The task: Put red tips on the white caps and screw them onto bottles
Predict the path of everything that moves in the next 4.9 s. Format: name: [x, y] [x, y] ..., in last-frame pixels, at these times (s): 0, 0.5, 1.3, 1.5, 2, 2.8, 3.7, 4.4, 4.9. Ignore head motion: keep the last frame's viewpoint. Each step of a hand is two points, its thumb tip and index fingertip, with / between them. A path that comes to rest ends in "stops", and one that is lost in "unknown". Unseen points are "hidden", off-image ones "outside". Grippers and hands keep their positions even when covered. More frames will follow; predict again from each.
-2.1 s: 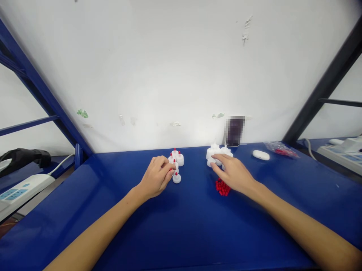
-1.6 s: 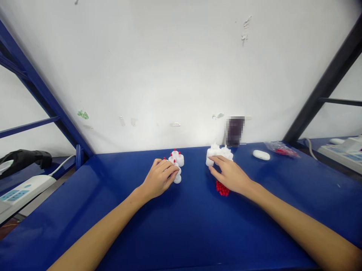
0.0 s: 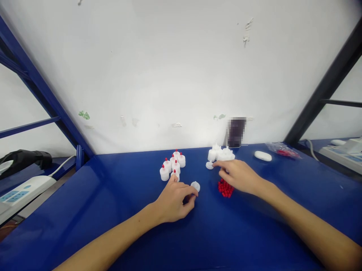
small red tip: hidden hidden hidden hidden [216, 174] hidden hidden [196, 191] [191, 188]
left hand: [193, 196]/[197, 198] [196, 199]/[191, 206] [196, 196]/[185, 203] [196, 198]/[186, 202] [197, 196]/[187, 199] [192, 183]/[191, 194] [195, 191]/[199, 185] [198, 200]/[198, 192] [196, 193]/[198, 187]
right hand: [222, 171]/[212, 169] [226, 177]/[226, 180] [222, 173]/[224, 178] [222, 175]/[224, 178] [218, 177]/[216, 178] [200, 183]/[192, 184] [202, 187]/[195, 186] [203, 194]/[196, 194] [206, 189]/[195, 186]

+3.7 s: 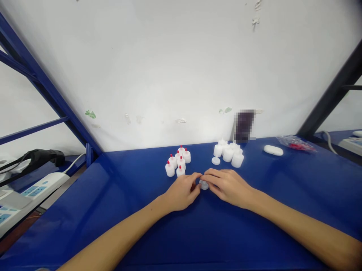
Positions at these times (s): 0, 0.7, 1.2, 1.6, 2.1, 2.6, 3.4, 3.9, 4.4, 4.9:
white nozzle cap: [204, 184] [200, 187] [195, 184] [195, 185] [199, 186] [202, 187] [206, 201] [207, 201] [210, 194] [210, 198]
white nozzle cap: [215, 161] [215, 161] [215, 161] [215, 161] [215, 161] [207, 168] [206, 175] stops
small red tip: hidden [202, 187] [197, 184] [199, 185] [199, 194] [203, 198] [207, 212] [208, 212] [211, 207] [211, 211]
left hand: [201, 187]/[205, 181] [204, 196]/[204, 188] [202, 189]/[204, 183] [203, 192]/[203, 190] [204, 200]/[210, 182] [206, 204]/[212, 187] [209, 218]/[217, 198] [212, 220]/[219, 202] [213, 214]/[217, 188] [214, 219]/[219, 194]
right hand: [208, 183]/[201, 182] [209, 189]/[202, 190] [212, 185]/[201, 182] [217, 168]/[210, 165] [217, 167]/[212, 160] [213, 175]/[206, 171] [215, 174]/[208, 172] [219, 171]/[212, 169] [213, 222]/[204, 185] [211, 225]/[198, 190]

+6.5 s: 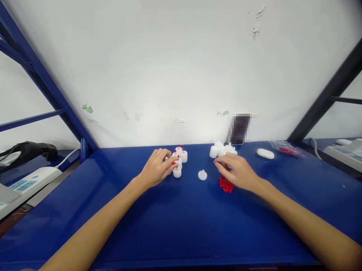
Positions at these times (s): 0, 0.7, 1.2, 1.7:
left hand: [175, 164]/[178, 160] [176, 162]/[178, 160] [176, 162]/[177, 157] [200, 196]/[201, 199]
right hand: [217, 164]/[215, 165] [218, 163]/[220, 171] [217, 163]/[221, 171] [226, 172]/[226, 174]

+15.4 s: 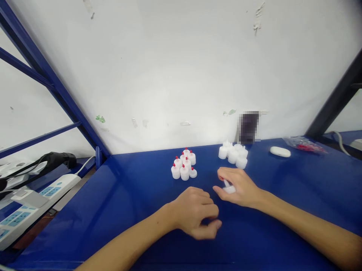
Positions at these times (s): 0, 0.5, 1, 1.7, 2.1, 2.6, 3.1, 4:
white nozzle cap: [229, 188] [232, 186] [230, 187] [224, 181] [222, 187] [221, 186] [193, 165] [191, 167]
right hand: [214, 186]/[227, 186] [215, 183]/[229, 184] [215, 184]/[228, 186] [213, 180]/[215, 177] [216, 188]/[202, 167] [215, 189]/[202, 165] [237, 151]/[238, 153] [241, 151]/[246, 157]

